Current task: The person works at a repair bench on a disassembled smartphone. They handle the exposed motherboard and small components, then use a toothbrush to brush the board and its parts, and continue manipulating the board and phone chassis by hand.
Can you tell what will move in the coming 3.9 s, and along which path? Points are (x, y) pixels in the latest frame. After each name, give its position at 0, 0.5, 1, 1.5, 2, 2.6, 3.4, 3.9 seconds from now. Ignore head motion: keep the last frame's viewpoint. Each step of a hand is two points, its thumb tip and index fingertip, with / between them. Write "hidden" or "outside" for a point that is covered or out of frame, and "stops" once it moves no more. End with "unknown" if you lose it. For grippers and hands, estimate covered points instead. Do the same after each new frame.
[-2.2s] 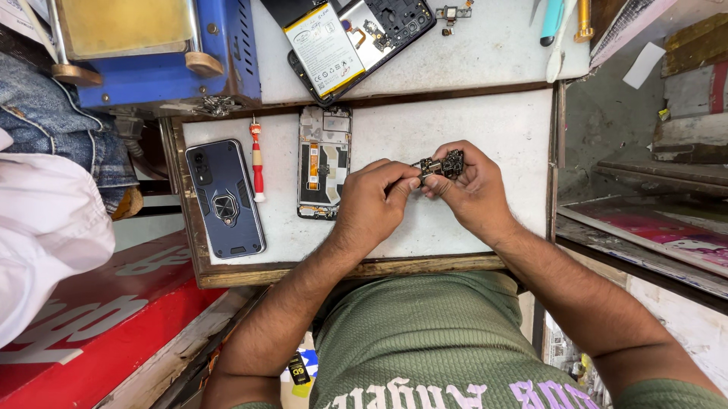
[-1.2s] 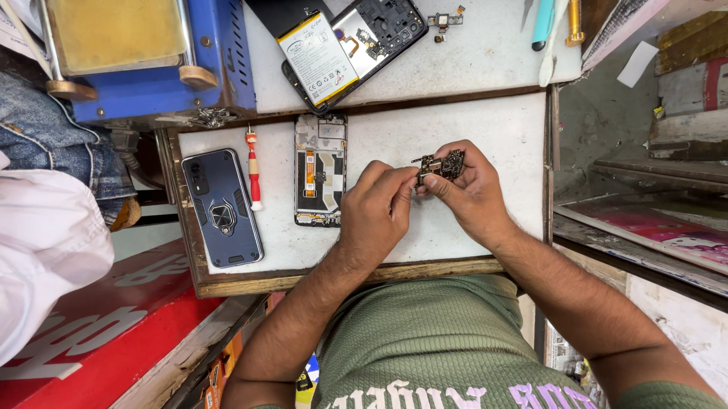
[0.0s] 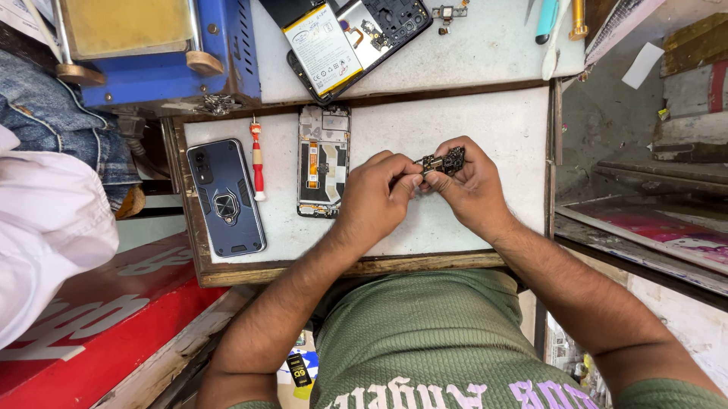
black phone motherboard: (442, 162) (443, 162) (440, 163) (438, 164) (438, 166) (432, 174) (440, 164) (437, 162)
left hand: (417, 177)/(417, 172) (413, 180)/(413, 165) (410, 180)/(412, 163) (409, 179)/(414, 166) (408, 182)/(413, 173) (405, 189)/(407, 181) (407, 185)/(405, 174) (406, 175)/(408, 163)
right hand: (430, 172)/(437, 158) (434, 173)/(438, 156) (432, 172)/(434, 155) (429, 174)/(432, 157) (428, 177)/(432, 162) (422, 187)/(425, 170) (431, 174)/(436, 158) (427, 172)/(432, 156)

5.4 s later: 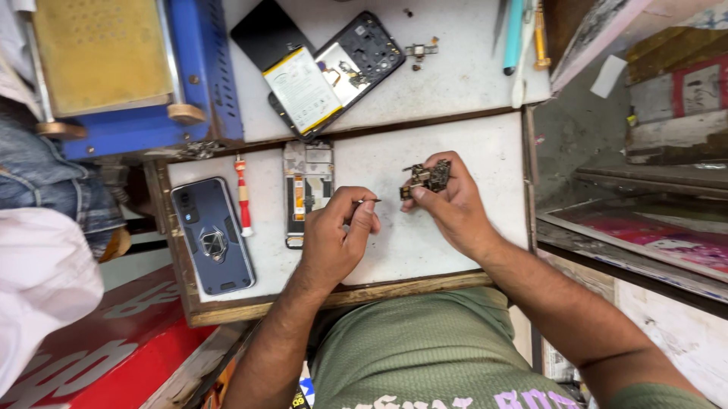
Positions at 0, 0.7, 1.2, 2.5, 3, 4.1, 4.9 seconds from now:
thin metal blade tool: (367, 201) (373, 208) (378, 208) (375, 210) (378, 211) (378, 213) hidden
left hand: (369, 204)/(370, 199) (393, 191)/(397, 171) (396, 192)/(401, 180) (396, 199)/(399, 190) (396, 194)/(397, 183) (397, 195)/(394, 184) (402, 198)/(401, 188)

